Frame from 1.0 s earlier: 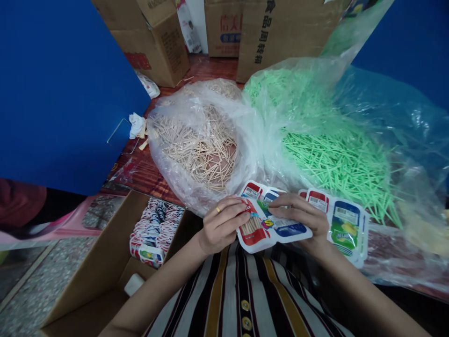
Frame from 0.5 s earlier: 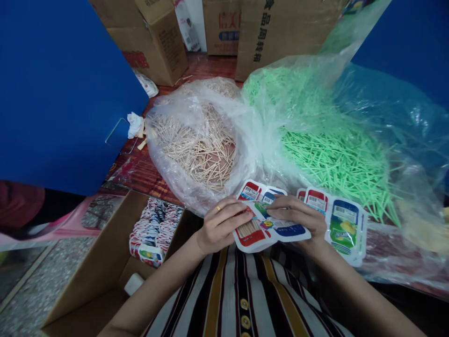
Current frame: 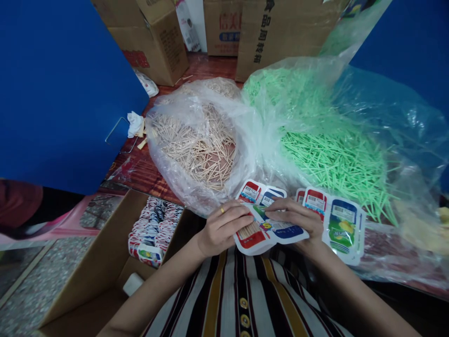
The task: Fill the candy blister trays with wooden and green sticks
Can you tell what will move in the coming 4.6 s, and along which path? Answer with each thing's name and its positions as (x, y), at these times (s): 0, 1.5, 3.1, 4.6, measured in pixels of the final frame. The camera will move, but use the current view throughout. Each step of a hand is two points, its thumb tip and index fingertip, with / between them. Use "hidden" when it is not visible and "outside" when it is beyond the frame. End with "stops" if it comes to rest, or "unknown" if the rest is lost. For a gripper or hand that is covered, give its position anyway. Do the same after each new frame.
red and green twin candy pack: (269, 230) (261, 199) (258, 202) (253, 201)
left hand: (247, 231)/(257, 221) (270, 195)/(266, 192) (268, 199)/(263, 194) (263, 200)/(257, 192)
right hand: (276, 228)/(268, 219) (271, 193)/(278, 199) unknown

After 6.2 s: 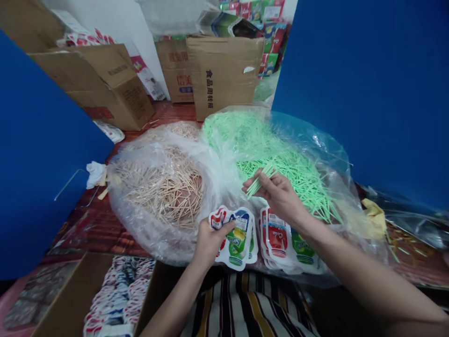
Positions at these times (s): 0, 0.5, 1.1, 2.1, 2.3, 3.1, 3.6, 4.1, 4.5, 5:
red and green twin candy pack: (230, 229) (230, 225) (232, 222) (227, 224) (229, 225) (230, 215) (228, 214) (225, 218) (276, 233) (282, 233)
red and green twin candy pack: (237, 247) (237, 247) (237, 247) (237, 247) (237, 247) (237, 247) (237, 247) (237, 247) (237, 247) (235, 236)
bunch of green candy sticks: (260, 181) (242, 197) (237, 200) hidden hidden hidden hidden hidden hidden hidden
left hand: (236, 222)/(233, 219) (235, 217)/(231, 209) (234, 218)/(231, 210) (225, 219)/(221, 214) (228, 220)/(225, 218) (229, 219)/(227, 211) (223, 221)/(221, 215) (227, 227)/(224, 222) (283, 235)/(275, 223) (244, 220)/(237, 217)
right hand: (262, 174)/(255, 178) (237, 199)/(229, 202) (240, 192)/(233, 190) (233, 225)/(226, 207) (235, 228)/(228, 212) (235, 214)/(233, 206) (233, 218)/(233, 208) (243, 229)/(244, 225) (310, 239)/(318, 207) (307, 235)/(311, 220)

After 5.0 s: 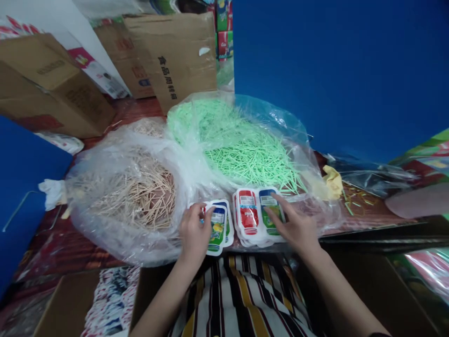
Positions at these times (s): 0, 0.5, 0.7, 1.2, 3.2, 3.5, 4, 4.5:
red and green twin candy pack: (208, 226) (206, 227) (201, 227) (205, 224) (184, 248) stops
left hand: (212, 209)/(207, 207) (191, 222)/(188, 229) (189, 220)/(184, 232) (189, 216)/(189, 225) (155, 244)/(159, 246) (156, 242)/(161, 244) (155, 242)/(161, 243) (153, 242)/(158, 241)
right hand: (272, 210)/(275, 195) (243, 203)/(237, 194) (204, 209)/(198, 198) (194, 206)/(191, 206) (145, 207)/(150, 210) (148, 208)/(153, 209) (162, 211)/(152, 212) (162, 205)/(158, 208)

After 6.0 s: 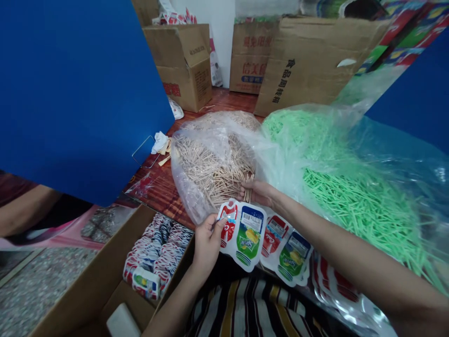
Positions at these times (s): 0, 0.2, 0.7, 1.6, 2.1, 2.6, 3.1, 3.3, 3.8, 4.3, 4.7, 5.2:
red and green twin candy pack: (239, 230) (241, 229) (246, 233) (251, 222) (251, 217) (251, 220) (252, 223) (253, 224) stops
bunch of wood-colored sticks: (246, 190) (249, 189) (251, 182) (250, 176) (248, 177) (246, 187) (246, 192) hidden hidden hidden hidden hidden
left hand: (226, 219)/(226, 226) (227, 218)/(229, 223) (233, 219)/(234, 223) (239, 209)/(240, 211) (240, 206)/(240, 206) (239, 208)/(240, 207) (240, 210)/(241, 209) (241, 211)/(242, 210) (243, 212)/(243, 210) (244, 215)/(243, 215) stops
right hand: (241, 185)/(241, 184) (244, 185)/(243, 183) (248, 175)/(250, 172) (243, 179)/(243, 181) (246, 175)/(243, 177) (251, 172)/(235, 167) (249, 184)/(236, 174) (255, 179)/(237, 179) (256, 207)/(242, 180) (256, 221)/(245, 200) (258, 218)/(248, 197) (260, 216)/(250, 205)

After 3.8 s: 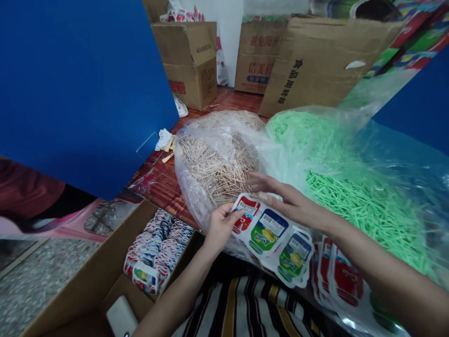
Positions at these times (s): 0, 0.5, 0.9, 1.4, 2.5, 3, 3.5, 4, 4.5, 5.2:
red and green twin candy pack: (256, 224) (255, 226) (257, 225) (256, 226) (263, 214) (267, 229) (271, 238) (276, 246) (278, 246) (271, 232)
bunch of wood-colored sticks: hidden hidden hidden hidden hidden (257, 235) (260, 246) (266, 251) (267, 250) hidden
left hand: (245, 211)/(244, 210) (246, 215)/(244, 214) (247, 214)/(246, 212) (247, 214)/(245, 213) (258, 223)/(255, 222) (251, 231)/(259, 223) (258, 241)/(265, 232) (257, 239)/(264, 232) (256, 243)/(267, 235) (268, 237)/(266, 219)
right hand: (258, 206)/(245, 180) (257, 220)/(247, 199) (259, 218)/(249, 196) (261, 216)/(252, 205) (270, 220)/(261, 202) (290, 251)/(276, 244) (285, 253)/(271, 244) (294, 263)/(274, 250) (287, 252)/(272, 245) (282, 226)/(282, 232)

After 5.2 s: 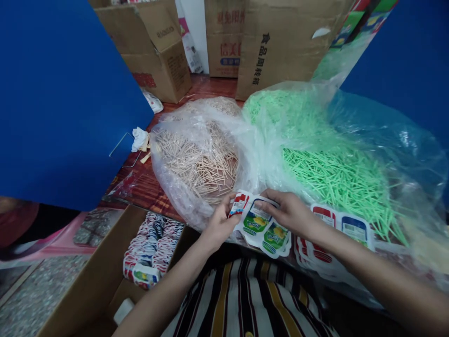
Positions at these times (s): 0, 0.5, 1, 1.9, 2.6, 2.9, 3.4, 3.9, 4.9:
red and green twin candy pack: (249, 212) (265, 212) (266, 209) (264, 212) (261, 209) (260, 211) (263, 211) (260, 211) (258, 212)
bunch of green candy sticks: hidden hidden hidden hidden (312, 167) (315, 165) (316, 167) (323, 175) (320, 179)
left hand: (246, 217)/(244, 201) (271, 210)/(264, 205) (276, 209)/(267, 205) (273, 210)/(265, 207) (270, 208)/(263, 207) (269, 210)/(262, 207) (270, 210)/(263, 208) (268, 210)/(261, 207) (265, 210)/(259, 207)
right hand: (256, 204)/(260, 210) (274, 202)/(275, 204) (329, 170)/(327, 171) (301, 168)/(298, 164) (309, 168)/(317, 172) (308, 169)/(314, 174) (313, 171)/(314, 172) (317, 163)/(310, 173) (312, 169)/(315, 168)

